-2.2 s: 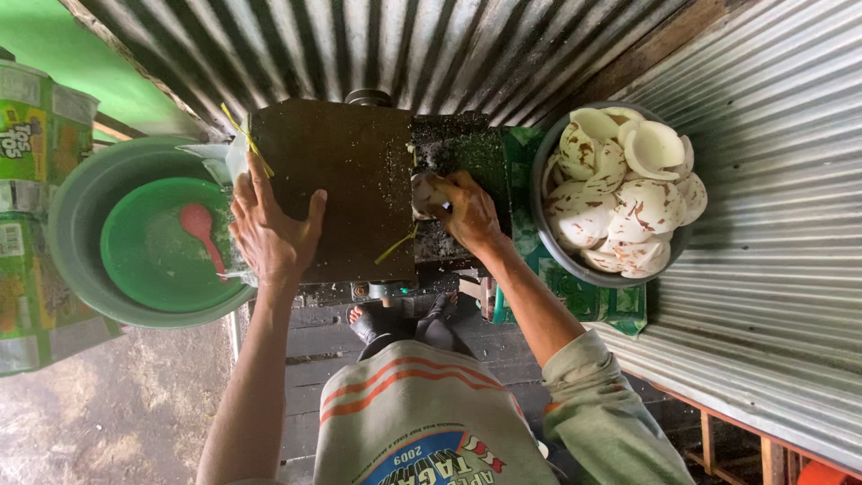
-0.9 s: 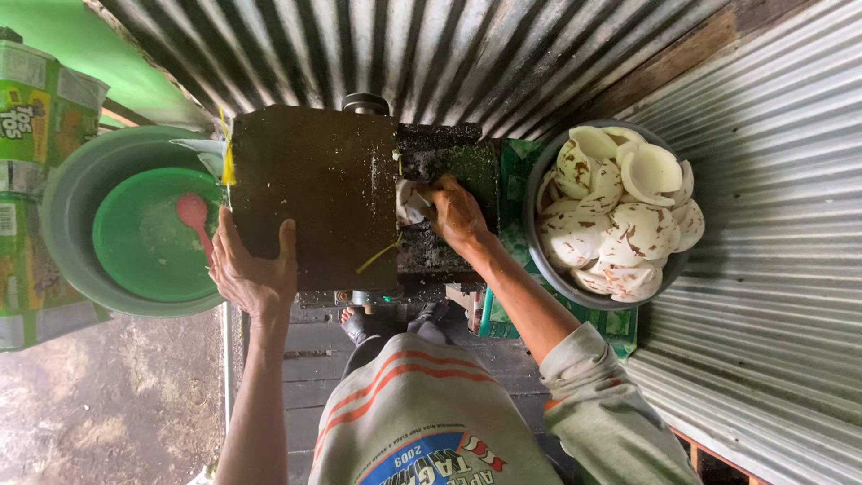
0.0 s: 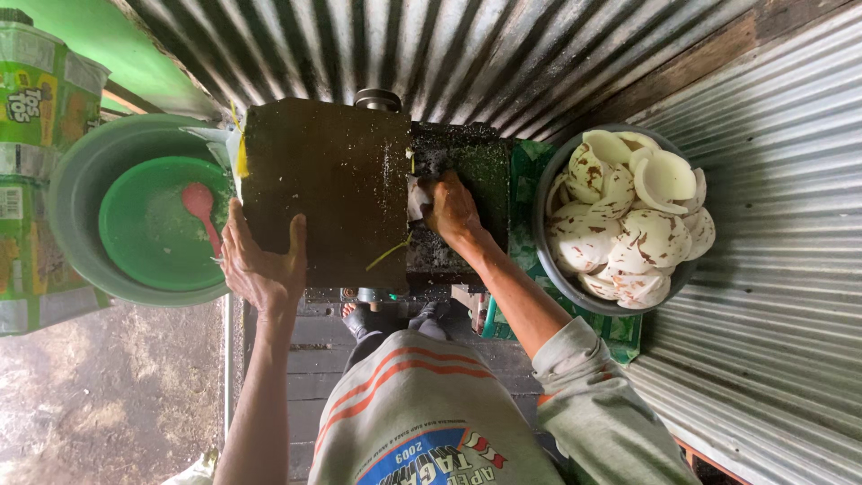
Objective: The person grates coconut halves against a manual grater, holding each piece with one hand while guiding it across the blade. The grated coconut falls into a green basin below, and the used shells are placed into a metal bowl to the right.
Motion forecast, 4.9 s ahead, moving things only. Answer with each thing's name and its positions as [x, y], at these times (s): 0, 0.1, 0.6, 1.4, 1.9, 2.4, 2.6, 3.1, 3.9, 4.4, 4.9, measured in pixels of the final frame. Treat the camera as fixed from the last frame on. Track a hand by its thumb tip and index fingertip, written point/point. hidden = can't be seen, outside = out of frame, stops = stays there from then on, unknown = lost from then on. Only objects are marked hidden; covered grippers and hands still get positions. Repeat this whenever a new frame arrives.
cup-shaped white coconut piece: [665, 181] [665, 181] [665, 181] [665, 181] [665, 181] [665, 181] [665, 181] [665, 181] [690, 179] [583, 214] [449, 220]
left hand: [302, 216]/[229, 200] [302, 216]/[228, 202] [301, 218]/[231, 202] [299, 217]/[228, 201] [298, 216]/[227, 201] [298, 216]/[228, 201] [300, 217]/[228, 202] [298, 215]/[228, 202] [304, 235]/[249, 212] [311, 229]/[260, 209] [311, 219]/[246, 206]
right hand: [426, 199]/[423, 196] [426, 205]/[421, 191] [434, 201]/[428, 193] [425, 200]/[420, 188] [437, 191]/[430, 194] [424, 197]/[418, 195] [425, 199]/[413, 194] [420, 194]/[420, 204] [666, 208]/[676, 181] [610, 204]/[591, 182] [468, 230]/[457, 207]

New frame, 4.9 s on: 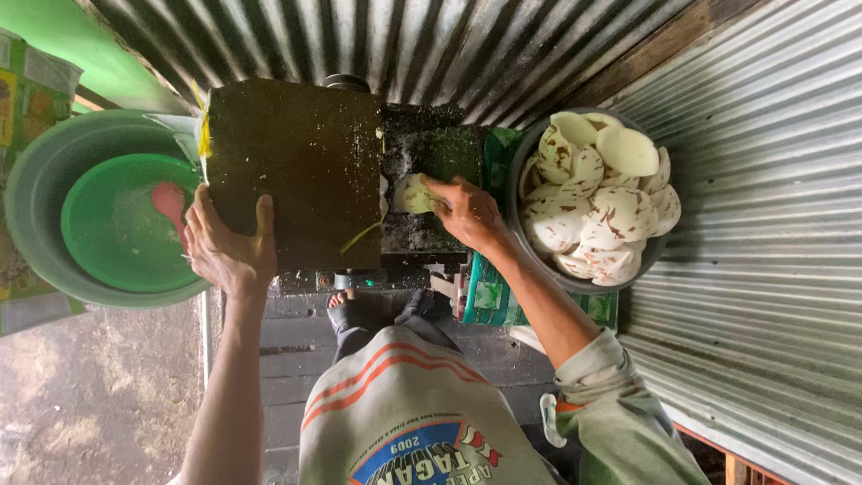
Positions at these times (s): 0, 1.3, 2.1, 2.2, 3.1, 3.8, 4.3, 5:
cup-shaped white coconut piece: [415, 194] [393, 189] [392, 184] [391, 185] [388, 182] [385, 182] [382, 183] [395, 190]
right hand: [435, 203]/[422, 180] [420, 192]/[402, 181] [417, 184]/[393, 163] [407, 191]/[396, 176] [403, 183]/[394, 173] [396, 171]/[386, 165] [401, 169]/[388, 170] [645, 154]/[671, 129]

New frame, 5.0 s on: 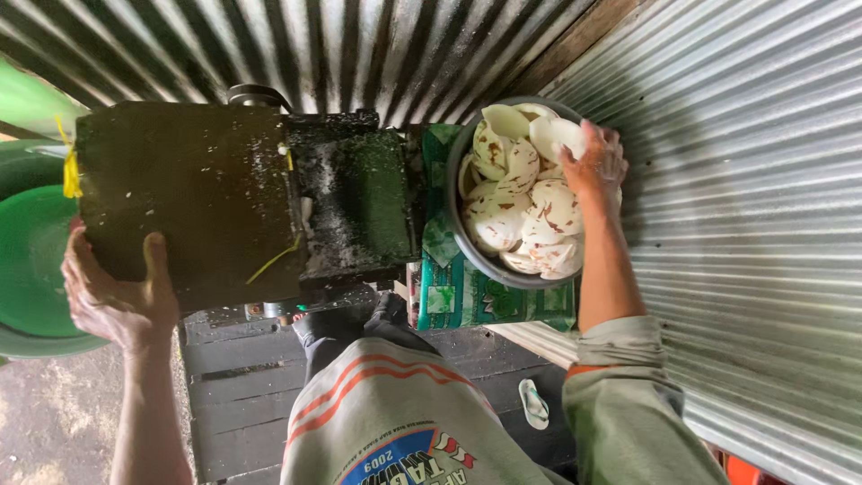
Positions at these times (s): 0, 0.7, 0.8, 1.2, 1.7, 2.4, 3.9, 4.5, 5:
oval white coconut piece: [558, 139] [485, 161] [429, 183] [343, 204] [322, 205] [317, 204] stops
left hand: [152, 244]/[82, 237] [164, 241]/[98, 235] [167, 244]/[104, 239] [161, 237]/[90, 234] [161, 231]/[83, 226] stops
right hand: [563, 151]/[583, 125] [511, 189]/[512, 162] [447, 188]/[444, 175] [362, 210]/[354, 181] [341, 216]/[333, 185] [338, 214]/[338, 202] [350, 202]/[343, 210] [342, 199]/[345, 203] [328, 206]/[330, 207]

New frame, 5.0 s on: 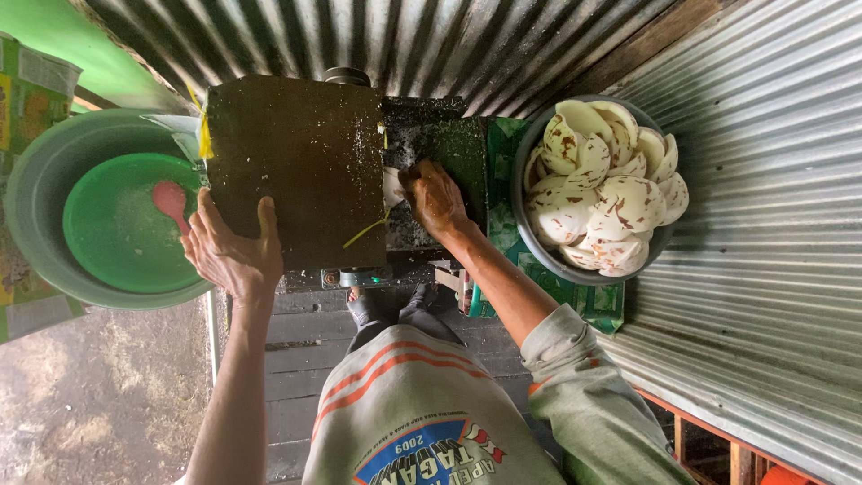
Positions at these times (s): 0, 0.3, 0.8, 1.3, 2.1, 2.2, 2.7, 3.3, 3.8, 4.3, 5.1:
large brown-speckled coconut piece: [629, 206] [629, 206] [629, 206] [629, 206] [629, 206] [629, 206] [632, 205] [494, 183] [426, 186] [427, 193] [408, 186]
left hand: [268, 199]/[200, 189] [267, 197]/[198, 187] [266, 198]/[196, 191] [266, 197]/[196, 187] [257, 204]/[194, 193] [255, 212]/[194, 192] [259, 214]/[203, 193] [259, 201]/[198, 194] stops
right hand: [408, 188]/[408, 188] [414, 186]/[397, 185] [412, 169]/[399, 176] [400, 186]/[396, 181] [420, 180]/[419, 185] [479, 181]/[478, 173] [622, 222]/[668, 195] [515, 197]/[526, 151] [425, 194]/[420, 155] [445, 184]/[436, 166] [412, 205]/[422, 179]

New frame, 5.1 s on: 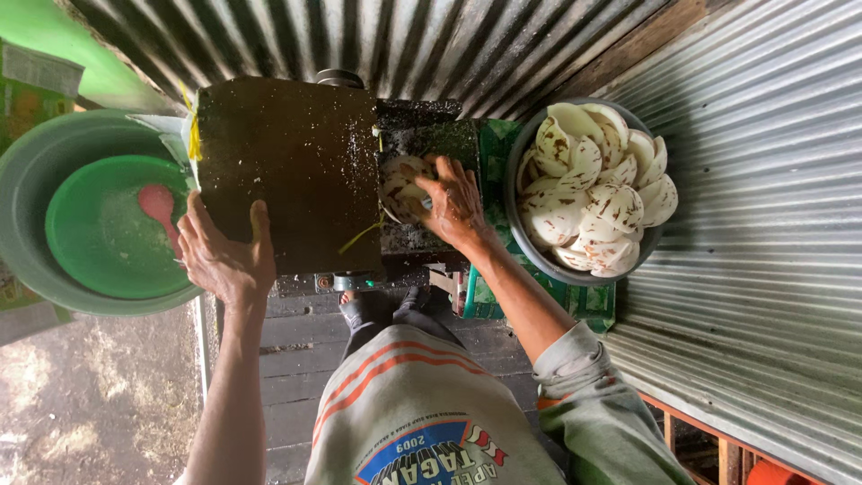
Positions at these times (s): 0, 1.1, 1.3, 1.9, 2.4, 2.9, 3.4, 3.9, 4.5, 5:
right hand: [412, 206]/[421, 181] [396, 203]/[409, 169] [392, 205]/[409, 171] [414, 183]/[404, 163] [401, 195]/[407, 151] [418, 185]/[417, 164] [416, 196]/[425, 167] [413, 192]/[421, 158] [400, 187]/[410, 150] [413, 184]/[411, 147]

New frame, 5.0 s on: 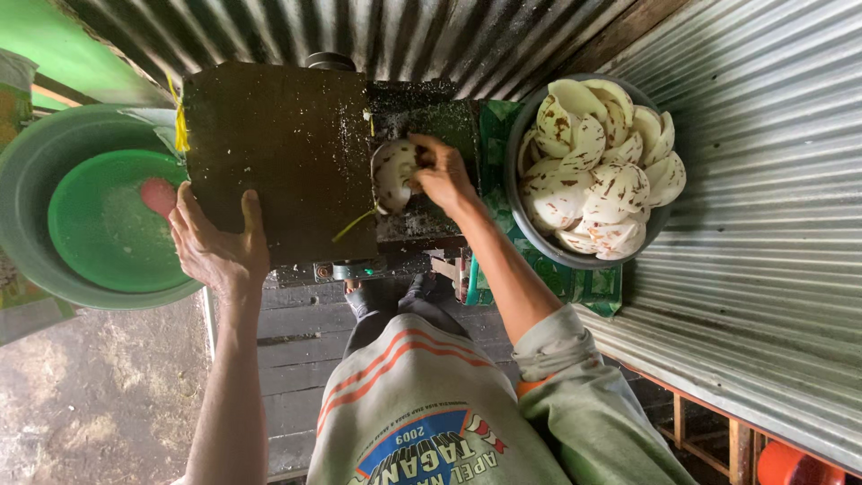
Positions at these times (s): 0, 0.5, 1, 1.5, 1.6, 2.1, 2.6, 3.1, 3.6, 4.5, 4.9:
large brown-speckled coconut piece: [395, 174] [399, 153] [400, 162] [400, 162] [400, 161] [400, 161] [393, 167] [389, 169] [399, 150] [391, 163] [388, 164]
right hand: [412, 172]/[408, 134] [417, 172]/[424, 126] [417, 176]/[422, 139] [414, 172]/[415, 141] [414, 172]/[414, 140] [406, 179]/[423, 133] [393, 177]/[412, 144] [410, 162]/[401, 158] [412, 165]/[421, 135] [412, 156]/[403, 139] [416, 149]/[415, 161]

